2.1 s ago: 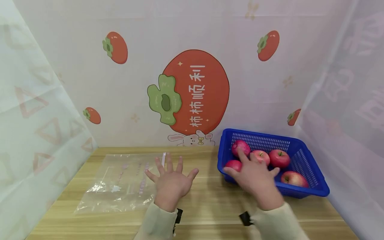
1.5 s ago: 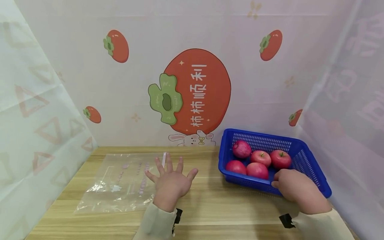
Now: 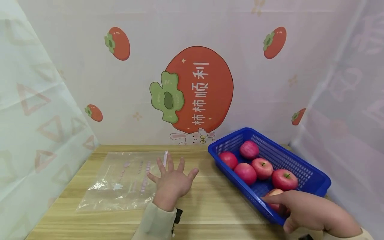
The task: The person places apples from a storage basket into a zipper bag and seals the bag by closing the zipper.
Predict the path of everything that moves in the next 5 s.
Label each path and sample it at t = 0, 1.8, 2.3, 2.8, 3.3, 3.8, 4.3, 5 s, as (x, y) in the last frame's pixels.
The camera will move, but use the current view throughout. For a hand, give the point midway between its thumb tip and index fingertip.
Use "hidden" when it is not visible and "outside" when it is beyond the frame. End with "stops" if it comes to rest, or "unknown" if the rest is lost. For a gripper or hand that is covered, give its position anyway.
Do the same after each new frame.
blue plastic basket: (268, 175) (278, 170) stops
clear zipper bag: (126, 180) (126, 180) (126, 180) (126, 180) (126, 180) (127, 178) (132, 180) (141, 181)
right hand: (274, 219) (257, 208) (256, 209) (214, 182) (186, 170) unknown

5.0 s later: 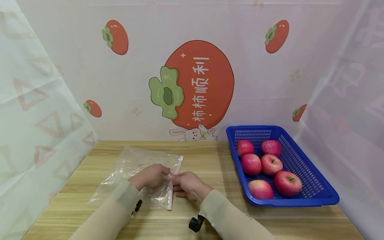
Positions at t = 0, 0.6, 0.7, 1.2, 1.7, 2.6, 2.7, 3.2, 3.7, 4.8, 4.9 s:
clear zipper bag: (141, 179) (151, 172) (151, 170) (153, 173) stops
left hand: (170, 179) (170, 164) (164, 156) (162, 160) (155, 152) (151, 151) (152, 151) (152, 153) stops
right hand: (170, 181) (175, 176) (179, 178) (178, 170) (185, 173) (185, 174) (184, 171) (214, 151) (277, 153) (285, 181) (285, 181)

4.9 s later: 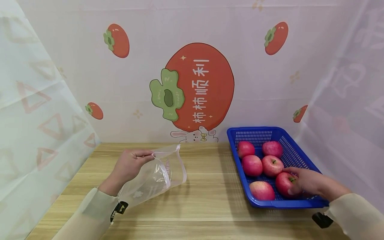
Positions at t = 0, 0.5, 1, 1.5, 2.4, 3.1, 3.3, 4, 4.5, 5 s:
clear zipper bag: (153, 176) (154, 176) (155, 178) (156, 178) (156, 180) (157, 180) (159, 181) (167, 184) (169, 185) (171, 183)
red apple with green stem: (289, 185) (288, 184) (287, 179) (286, 173) (280, 165) (267, 166) (258, 167) (208, 176) (201, 178) (198, 176)
left hand: (154, 157) (155, 158) (156, 159) (157, 159) (158, 160) (160, 162) (161, 163) (169, 166) (173, 165) (175, 164)
right hand: (286, 182) (287, 182) (285, 176) (284, 170) (281, 161) (267, 162) (258, 163) (206, 173) (199, 175) (196, 173)

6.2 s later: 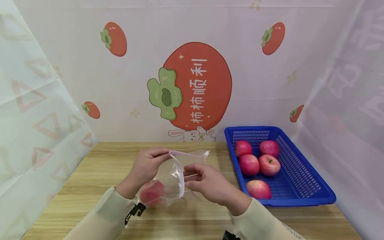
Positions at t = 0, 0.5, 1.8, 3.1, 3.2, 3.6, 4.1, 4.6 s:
red apple with green stem: (152, 193) (145, 194) stops
red and yellow apple: (259, 190) (259, 190) (259, 190) (260, 188) (259, 188) (259, 187) (260, 176) (236, 165)
right hand: (182, 178) (184, 177) (259, 164) (261, 187) (260, 187) (258, 190) (260, 175) (236, 161)

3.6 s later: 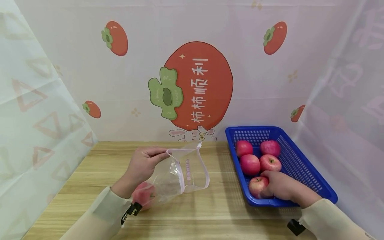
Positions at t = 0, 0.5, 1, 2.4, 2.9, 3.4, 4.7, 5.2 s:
red and yellow apple: (260, 187) (261, 176) (238, 165) (195, 167) (191, 167) (159, 178) (161, 183) (161, 183)
left hand: (170, 154) (170, 154) (172, 155) (177, 156) stops
right hand: (259, 190) (261, 175) (237, 161) (192, 166) (189, 164) (190, 165) (279, 133) (275, 155)

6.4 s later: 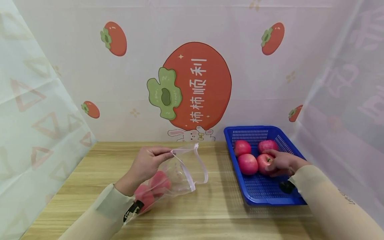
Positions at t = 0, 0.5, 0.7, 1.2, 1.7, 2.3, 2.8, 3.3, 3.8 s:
pinkish red apple: (267, 164) (272, 163) (273, 160) (270, 147) (240, 150) (207, 162) (199, 163) (189, 163) (169, 187)
right hand: (266, 162) (273, 161) (275, 157) (271, 145) (241, 148) (205, 159) (197, 160) stops

